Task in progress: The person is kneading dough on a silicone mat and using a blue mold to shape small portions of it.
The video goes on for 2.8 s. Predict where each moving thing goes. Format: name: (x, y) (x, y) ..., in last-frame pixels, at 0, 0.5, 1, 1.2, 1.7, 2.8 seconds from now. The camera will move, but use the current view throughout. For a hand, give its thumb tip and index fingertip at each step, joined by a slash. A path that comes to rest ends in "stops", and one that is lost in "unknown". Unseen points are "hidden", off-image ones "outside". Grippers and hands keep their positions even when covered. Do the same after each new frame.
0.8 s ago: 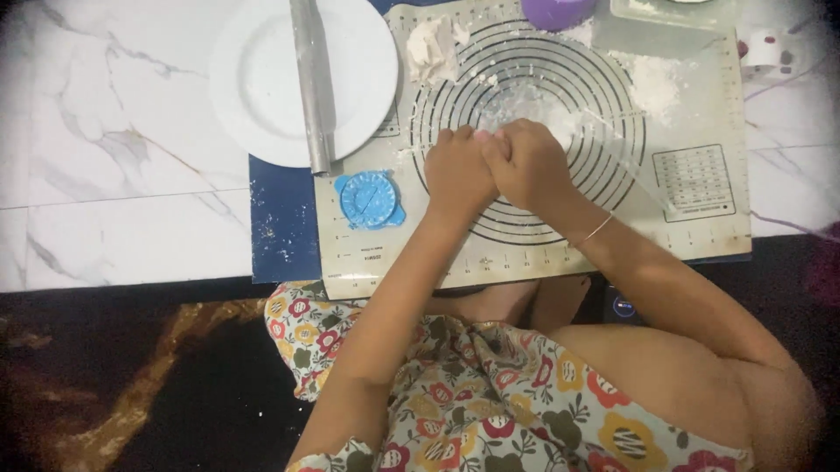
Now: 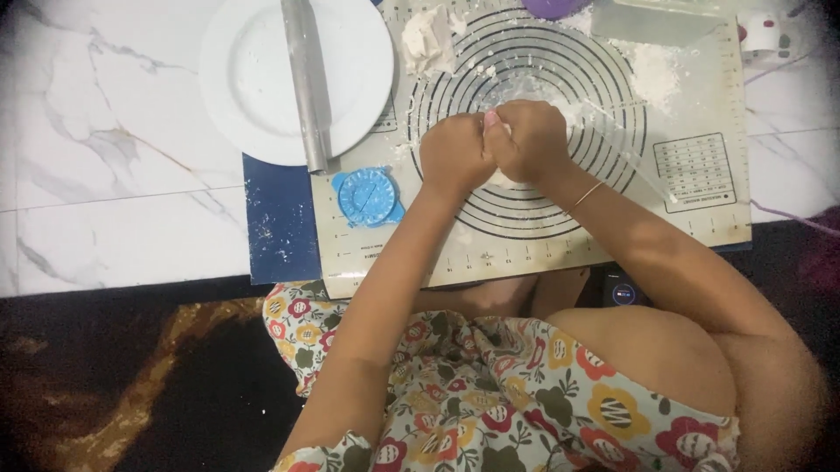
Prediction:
large lump of white dough: (509, 163) (506, 159) (492, 147) (492, 147) (492, 147) (479, 147)
left hand: (496, 120)/(482, 151) (495, 116)/(480, 148) (432, 106)/(449, 82) (403, 100)/(427, 77) (408, 98)/(433, 83) (370, 101)/(409, 79)
right hand: (488, 116)/(505, 145) (488, 111)/(501, 138) (499, 51)/(492, 23) (501, 68)/(505, 84) (495, 68)/(487, 66) (441, 175)/(451, 114)

